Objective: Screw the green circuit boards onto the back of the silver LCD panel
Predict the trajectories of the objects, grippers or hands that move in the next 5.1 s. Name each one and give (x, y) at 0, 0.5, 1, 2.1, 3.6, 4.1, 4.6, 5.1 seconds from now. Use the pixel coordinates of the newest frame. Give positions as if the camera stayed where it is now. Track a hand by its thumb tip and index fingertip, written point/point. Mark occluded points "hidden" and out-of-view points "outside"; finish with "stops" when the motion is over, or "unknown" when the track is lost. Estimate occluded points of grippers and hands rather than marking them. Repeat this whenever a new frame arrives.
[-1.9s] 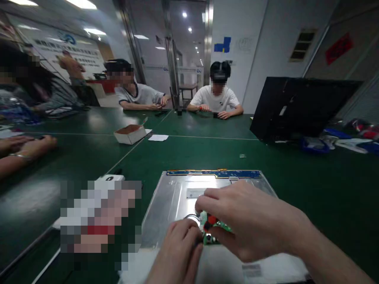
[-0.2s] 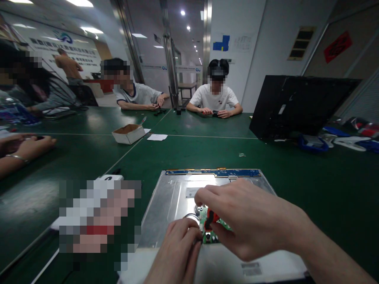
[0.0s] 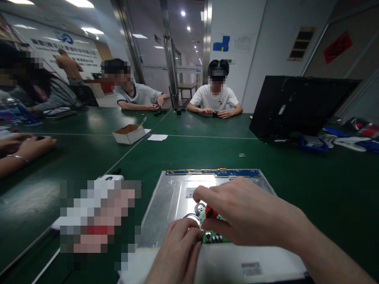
orange and black screwdriver: (211, 212) (211, 210) (212, 212) (210, 221) (209, 224) (210, 224) (208, 221) (213, 219)
right hand: (207, 223)/(203, 212) (205, 221)/(204, 212) (207, 222)/(207, 215) (214, 234)/(210, 223) (214, 240)/(211, 230) (216, 238)/(211, 227) (217, 235)/(211, 226) (204, 229)/(215, 221)

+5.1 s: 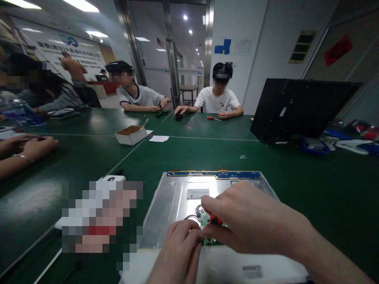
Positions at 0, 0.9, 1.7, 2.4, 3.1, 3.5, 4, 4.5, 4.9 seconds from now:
orange and black screwdriver: (214, 220) (212, 228) (212, 224) (211, 224) (211, 229) (214, 220) stops
right hand: (206, 230)/(216, 223) (221, 237)/(215, 231) (217, 233)/(210, 226) (217, 233)/(208, 226) (218, 237)/(210, 232) (208, 227)/(211, 223) (208, 227)/(208, 223) (208, 227)/(208, 222) (206, 237)/(209, 221)

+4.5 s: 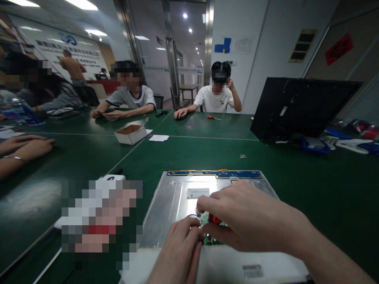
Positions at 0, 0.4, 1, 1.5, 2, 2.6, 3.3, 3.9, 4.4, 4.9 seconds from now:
right hand: (208, 226)/(208, 222) (206, 236)/(209, 221) (204, 232)/(209, 225) (204, 235)/(209, 226) (203, 236)/(209, 222) (212, 222)/(206, 218) (209, 221)/(210, 218) (214, 237)/(208, 228) (212, 245)/(209, 228) (205, 246)/(207, 226)

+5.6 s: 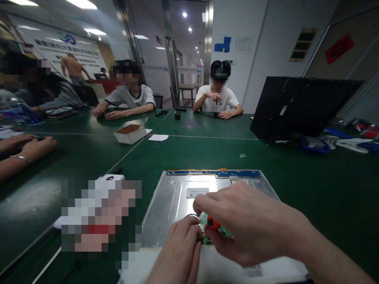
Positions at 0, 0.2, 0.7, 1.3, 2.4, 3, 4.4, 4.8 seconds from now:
left hand: (200, 244)/(207, 241) (200, 244)/(206, 239) (200, 244)/(206, 235) (199, 242)/(205, 239) (199, 243)/(207, 236) stops
right hand: (215, 235)/(205, 223) (203, 245)/(207, 225) (204, 234)/(208, 221) (214, 232)/(206, 222) (209, 230)/(205, 218) (205, 237)/(202, 215) (204, 232)/(204, 219) (207, 230)/(205, 222)

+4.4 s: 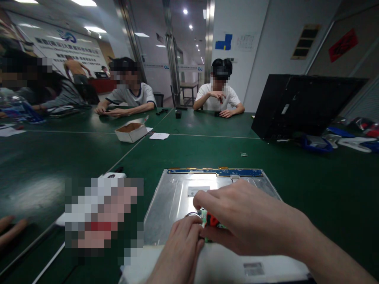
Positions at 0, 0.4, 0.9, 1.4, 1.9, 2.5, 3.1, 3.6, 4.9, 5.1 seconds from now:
orange and black screwdriver: (213, 220) (210, 219) (210, 221) (209, 218) (212, 219) (215, 212) (211, 218) (209, 219) (208, 222) (212, 220)
right hand: (206, 230)/(206, 218) (209, 229)/(207, 221) (209, 227)/(208, 223) (210, 230)/(203, 221) (207, 226)/(207, 219) (211, 220)/(208, 213) (204, 227)/(204, 218) stops

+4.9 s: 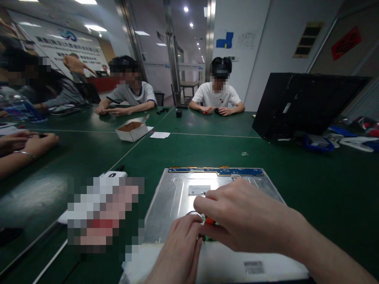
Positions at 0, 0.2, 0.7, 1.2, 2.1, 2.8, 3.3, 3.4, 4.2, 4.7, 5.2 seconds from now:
orange and black screwdriver: (210, 220) (213, 218) (243, 166) (252, 178) (257, 178) (258, 178) (258, 178) (257, 178) (260, 177) (271, 166) (278, 166)
left hand: (200, 238)/(210, 229) (200, 239)/(210, 227) (195, 243)/(204, 229) (200, 195)/(202, 186) (216, 189)/(218, 190) (239, 199)/(245, 203) (242, 202)/(248, 200) (243, 205)/(248, 201) (241, 204)/(246, 202) stops
right hand: (206, 226)/(207, 221) (207, 224)/(210, 220) (233, 176)/(239, 165) (249, 175)/(248, 174) (253, 176)/(252, 170) (254, 174)/(253, 171) (254, 175)/(252, 171) (254, 175)/(252, 171) (255, 174)/(255, 171) (269, 166)/(271, 161) (277, 164)/(280, 154)

